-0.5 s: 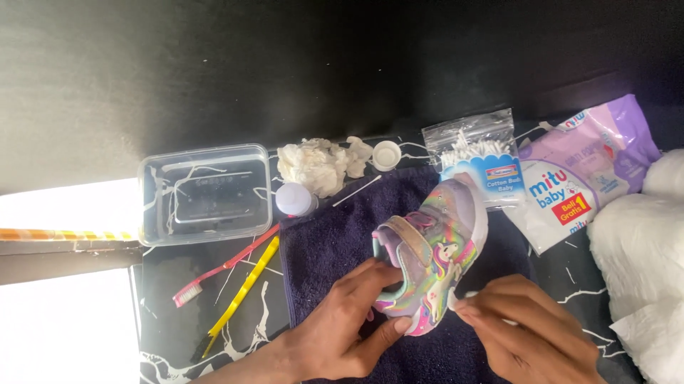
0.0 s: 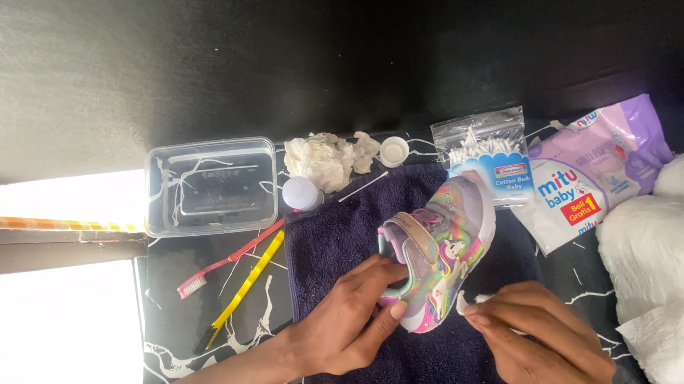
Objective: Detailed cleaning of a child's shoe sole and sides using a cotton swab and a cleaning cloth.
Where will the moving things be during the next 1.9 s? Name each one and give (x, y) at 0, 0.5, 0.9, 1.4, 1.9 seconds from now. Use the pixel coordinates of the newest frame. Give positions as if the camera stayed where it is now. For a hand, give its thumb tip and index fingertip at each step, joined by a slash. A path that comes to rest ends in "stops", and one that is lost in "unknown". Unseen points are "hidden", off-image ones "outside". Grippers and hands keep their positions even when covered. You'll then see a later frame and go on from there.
small white cleaning wad: (465, 304) (464, 305) (449, 309) (442, 316) (441, 316)
left hand: (399, 307)/(408, 281) (400, 311)/(407, 282) (420, 325)/(415, 290) (438, 341)/(423, 306) (438, 341)/(426, 309)
right hand: (478, 321)/(474, 314) (476, 325)/(474, 320) (470, 329)/(461, 319) (446, 346)/(448, 325) (448, 342)/(440, 334)

